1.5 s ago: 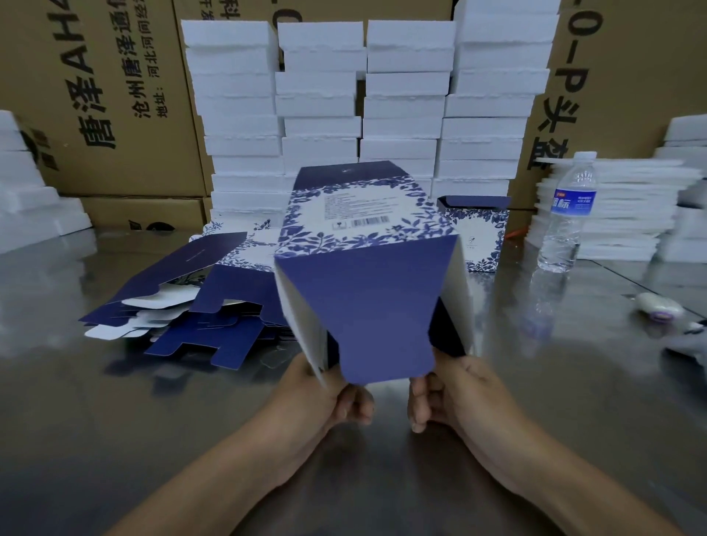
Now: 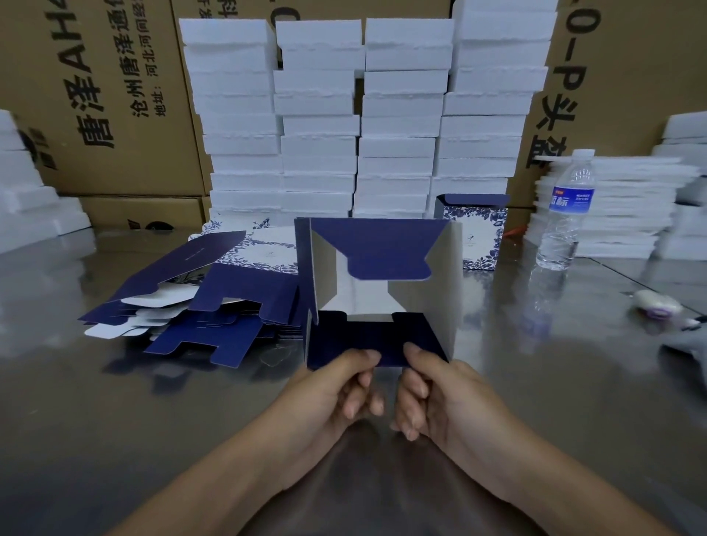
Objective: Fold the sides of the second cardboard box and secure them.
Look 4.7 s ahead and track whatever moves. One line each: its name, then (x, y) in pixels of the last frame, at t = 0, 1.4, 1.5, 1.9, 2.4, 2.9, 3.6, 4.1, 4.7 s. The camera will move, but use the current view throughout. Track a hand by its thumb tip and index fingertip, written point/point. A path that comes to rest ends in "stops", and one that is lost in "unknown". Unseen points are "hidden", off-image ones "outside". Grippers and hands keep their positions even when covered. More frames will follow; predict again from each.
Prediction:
navy and white floral cardboard box: (380, 294) (373, 313) (368, 314) (381, 320) (390, 322) (385, 320) (384, 317) (377, 314) (366, 309)
left hand: (381, 357)/(366, 389) (372, 337)/(306, 247) (370, 336)/(311, 241) (366, 312)/(341, 283) (369, 322)/(352, 298) (359, 322)/(352, 296) (356, 328)/(352, 295) (337, 300)/(336, 288) (306, 291)/(318, 294)
right hand: (404, 348)/(422, 401) (392, 376)/(436, 273) (387, 406)/(435, 273) (437, 325)/(441, 313) (438, 326)/(453, 353) (430, 347)/(444, 367) (418, 355)/(450, 385) (412, 363)/(445, 392) (411, 360)/(438, 380)

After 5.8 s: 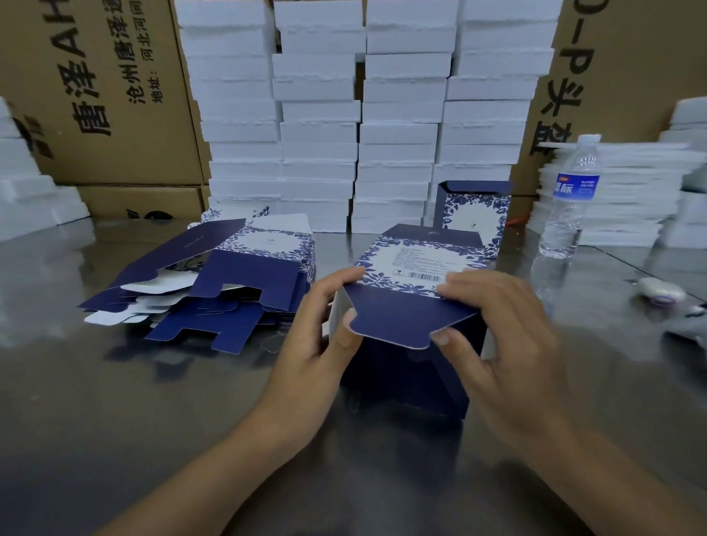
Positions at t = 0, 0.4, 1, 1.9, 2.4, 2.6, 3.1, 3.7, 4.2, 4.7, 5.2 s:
navy and white floral cardboard box: (414, 313) (434, 313) (412, 322) (423, 316) (424, 316) (425, 316) (425, 315) (425, 313) (431, 311) (417, 325) (402, 339)
left hand: (368, 304)/(372, 270) (387, 320)/(369, 293) (355, 305)/(330, 343) (363, 336)/(330, 363) (368, 351)/(353, 376) (368, 351)/(347, 383) (370, 358)/(343, 380) (376, 372)/(347, 387) (394, 379)/(350, 370) (387, 326)/(376, 288) (402, 320)/(393, 308)
right hand: (442, 305)/(443, 285) (491, 279)/(466, 294) (473, 292)/(443, 298) (472, 289)/(444, 288) (475, 286)/(447, 287) (475, 287)/(447, 285) (474, 285)/(448, 285) (509, 283)/(451, 288) (434, 323)/(452, 275) (426, 321)/(457, 268) (413, 318)/(415, 298)

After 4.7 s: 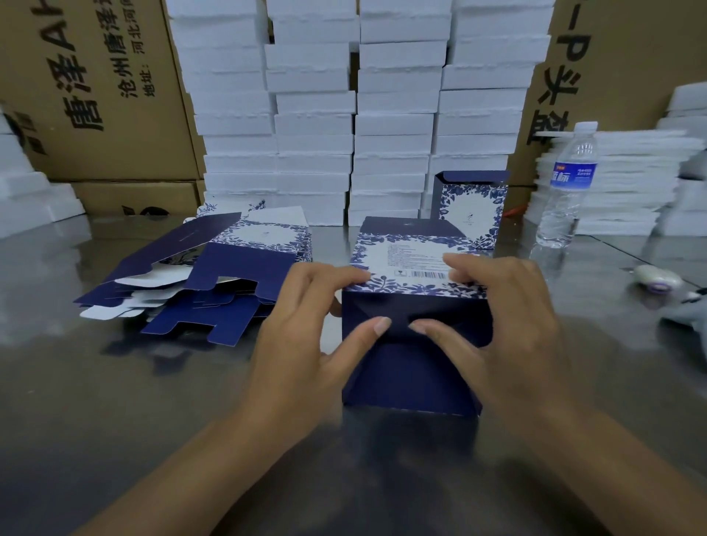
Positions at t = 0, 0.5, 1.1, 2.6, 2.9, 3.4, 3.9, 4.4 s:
navy and white floral cardboard box: (412, 313) (396, 327) (397, 325) (396, 319) (395, 315) (395, 312) (403, 312) (393, 309)
left hand: (381, 314)/(370, 276) (396, 307)/(387, 295) (393, 303)/(385, 301) (342, 286)/(353, 288) (335, 274)/(344, 278) (370, 296)/(353, 267) (366, 314)/(354, 259) (332, 292)/(330, 244)
right hand: (421, 309)/(452, 255) (408, 306)/(409, 286) (415, 298)/(413, 292) (453, 285)/(436, 282) (467, 281)/(445, 266) (469, 283)/(446, 268) (429, 306)/(447, 270) (491, 270)/(475, 249)

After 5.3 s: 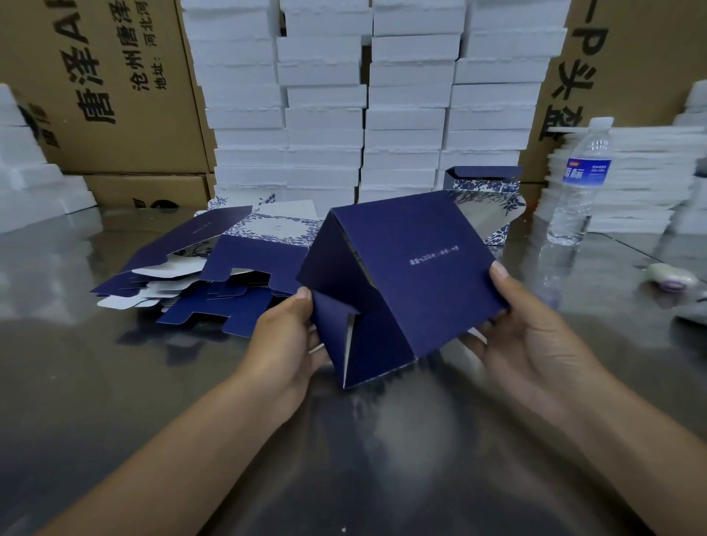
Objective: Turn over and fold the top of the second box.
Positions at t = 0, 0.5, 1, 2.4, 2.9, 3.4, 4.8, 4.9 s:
navy and white floral cardboard box: (403, 282) (453, 249) (464, 248) (408, 241) (432, 260) (435, 262) (452, 307) (454, 305)
left hand: (309, 288)/(341, 289) (292, 259)/(303, 260) (423, 379)/(363, 222) (387, 365)/(325, 216) (404, 372)/(356, 221) (410, 370)/(360, 220) (395, 345)/(375, 239) (362, 280)/(383, 238)
right hand: (486, 277)/(460, 269) (498, 262)/(474, 233) (432, 306)/(455, 306) (369, 312)/(365, 290) unknown

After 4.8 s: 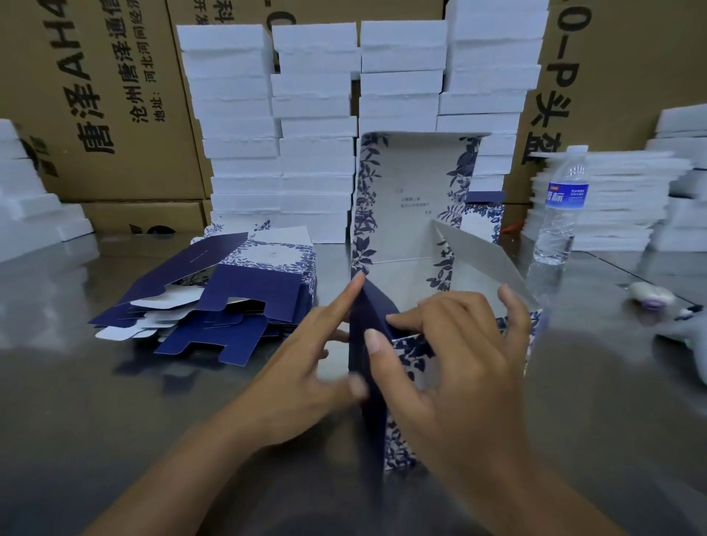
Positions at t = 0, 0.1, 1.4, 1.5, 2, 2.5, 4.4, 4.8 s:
navy and white floral cardboard box: (436, 337) (438, 336) (413, 353) (413, 354) (390, 338) (382, 355) (413, 373) (422, 379)
left hand: (384, 374)/(364, 273) (351, 314)/(371, 272) (324, 279)/(340, 304) (325, 276)/(338, 306) (304, 265)/(330, 255) (322, 279)/(319, 252) (369, 280)/(367, 260) unknown
right hand: (378, 321)/(395, 327) (386, 321)/(397, 336) (380, 337)/(398, 384) (381, 341)/(398, 381) (518, 286)/(505, 265) (471, 265)/(469, 310) (445, 292)/(444, 313) (454, 287)/(456, 315)

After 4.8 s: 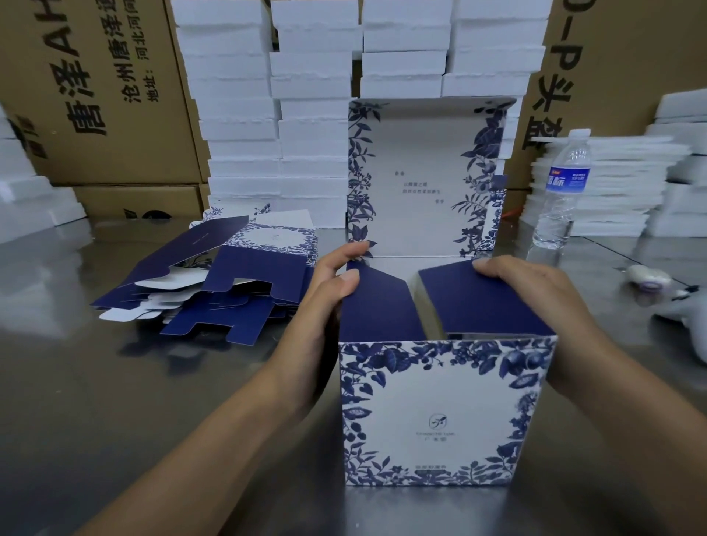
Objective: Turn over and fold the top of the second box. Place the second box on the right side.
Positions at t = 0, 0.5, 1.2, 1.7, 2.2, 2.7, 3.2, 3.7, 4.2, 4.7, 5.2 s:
navy and white floral cardboard box: (435, 354) (446, 361) (439, 365) (432, 369) (429, 362) (427, 361) (429, 365) (429, 367) (426, 371) (431, 352) (416, 325)
right hand: (466, 264)/(471, 290) (483, 266)/(483, 272) (485, 253)/(459, 269) (462, 233)/(456, 242) (397, 244)/(413, 272) (407, 245)/(422, 261) (412, 245)/(433, 263) (447, 246)/(457, 269) (473, 251)/(493, 280) (506, 227)/(487, 246) (439, 272)/(434, 277)

